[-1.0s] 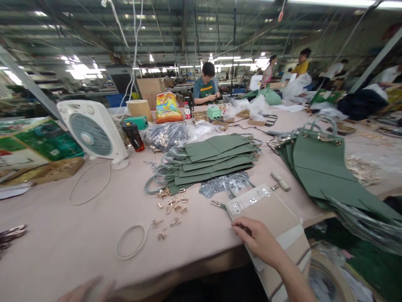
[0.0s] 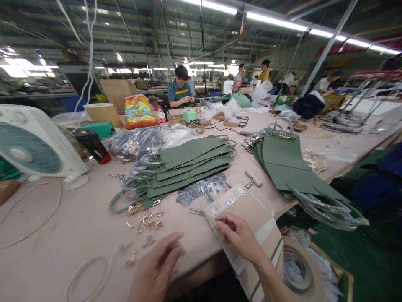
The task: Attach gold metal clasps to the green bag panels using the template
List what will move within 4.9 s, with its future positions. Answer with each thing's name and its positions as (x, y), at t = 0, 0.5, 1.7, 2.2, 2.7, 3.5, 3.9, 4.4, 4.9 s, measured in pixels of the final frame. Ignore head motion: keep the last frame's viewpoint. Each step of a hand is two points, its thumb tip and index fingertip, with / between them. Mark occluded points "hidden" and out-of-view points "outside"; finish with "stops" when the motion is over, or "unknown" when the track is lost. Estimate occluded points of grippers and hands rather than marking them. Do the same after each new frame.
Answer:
green bag panel with beige lining: (248, 231) (254, 229) (254, 229) (254, 229) (254, 229) (254, 229) (254, 229) (254, 229) (249, 221)
strip of beige tape: hidden hidden (194, 259) (224, 231) (209, 266) (240, 242) (244, 236) (244, 231) (239, 228)
right hand: (219, 223)/(216, 223) (240, 232)/(234, 221) (196, 276)/(190, 283) unknown

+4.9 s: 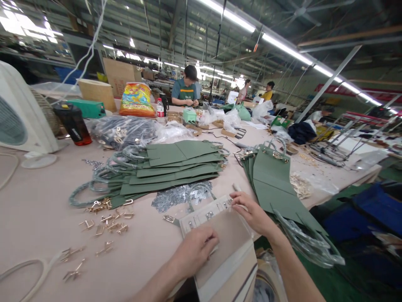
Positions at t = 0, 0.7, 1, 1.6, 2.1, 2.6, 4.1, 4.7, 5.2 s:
green bag panel with beige lining: (226, 247) (225, 239) (226, 238) (223, 250) (216, 263) (216, 263) (218, 242) (218, 241) (215, 250)
strip of beige tape: (214, 250) (214, 247) (215, 246) (212, 242) (208, 248) (208, 252) (212, 260) (213, 258) (195, 253)
left hand: (216, 241)/(217, 248) (214, 240)/(218, 245) (215, 238)/(219, 245) (210, 242)/(214, 219) (208, 249)/(217, 221) (211, 245)/(215, 253) (214, 255)/(220, 260) (216, 254)/(221, 259) (207, 232)/(212, 234)
right hand: (235, 206)/(233, 209) (224, 202)/(224, 206) (221, 207)/(218, 193) (223, 199)/(222, 197) (213, 245)/(209, 242) (218, 242)/(214, 247) (208, 212)/(208, 217) (205, 215)/(201, 205) (206, 205)/(202, 205)

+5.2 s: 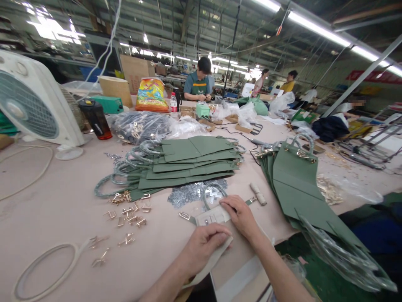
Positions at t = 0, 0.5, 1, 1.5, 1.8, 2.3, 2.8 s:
strip of beige tape: (215, 256) (225, 245) (225, 252) (224, 253) (220, 253) (232, 286) (231, 284)
left hand: (228, 235)/(232, 237) (229, 246)/(224, 212) (224, 251)/(232, 222) (231, 244)/(234, 249) (231, 246)/(232, 251) (240, 284)/(247, 290) (239, 280)/(245, 288)
right hand: (224, 205)/(219, 204) (240, 219)/(235, 214) (233, 243)/(226, 243) (233, 244)/(230, 249) (254, 240)/(251, 242) (211, 223)/(211, 229) (209, 225)/(207, 228)

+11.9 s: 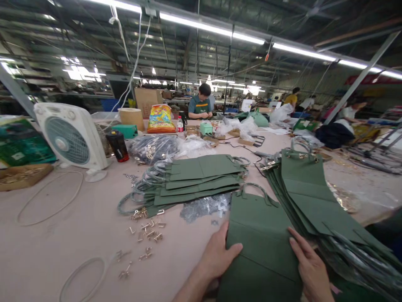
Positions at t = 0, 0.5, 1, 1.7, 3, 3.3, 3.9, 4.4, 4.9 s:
green bag panel with beige lining: (261, 247) (251, 251) (254, 260) stops
thin white tape ring: (83, 280) (83, 280) (83, 280) (83, 280) (83, 280) (83, 280) (83, 280) (84, 274) (185, 247)
gold metal clasp: hidden hidden hidden hidden hidden (199, 255) (201, 244) (203, 233) (206, 234)
left hand: (244, 247)/(238, 219) (231, 239)/(227, 218) (223, 256)/(218, 230) (162, 242)/(164, 241) (192, 269)/(199, 266) (198, 264)/(201, 254) (191, 255)/(192, 241) (96, 284)/(92, 284) (190, 265)/(192, 265)
right hand: (292, 239)/(292, 231) (277, 254)/(280, 244) unknown

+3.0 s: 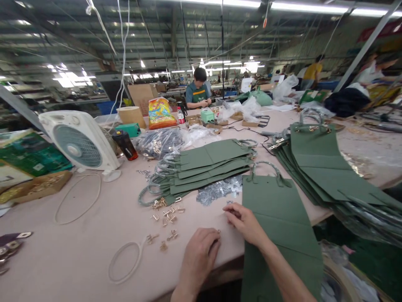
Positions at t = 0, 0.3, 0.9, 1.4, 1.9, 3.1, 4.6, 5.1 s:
thin white tape ring: (124, 262) (124, 262) (124, 262) (125, 255) (207, 225) hidden hidden hidden
gold metal clasp: hidden (221, 230) (222, 221) (221, 212) (224, 213) stops
left hand: (217, 242)/(222, 239) (221, 237)/(222, 229) (215, 230)/(213, 219) (136, 261)/(133, 261) (215, 238)/(216, 239) (230, 232)/(236, 235) unknown
right hand: (226, 214)/(223, 213) (223, 228)/(219, 229) (226, 218)/(228, 224) (222, 211)/(224, 217) (231, 209)/(229, 207) (236, 233)/(232, 224) (242, 230)/(239, 234) (249, 200)/(247, 200)

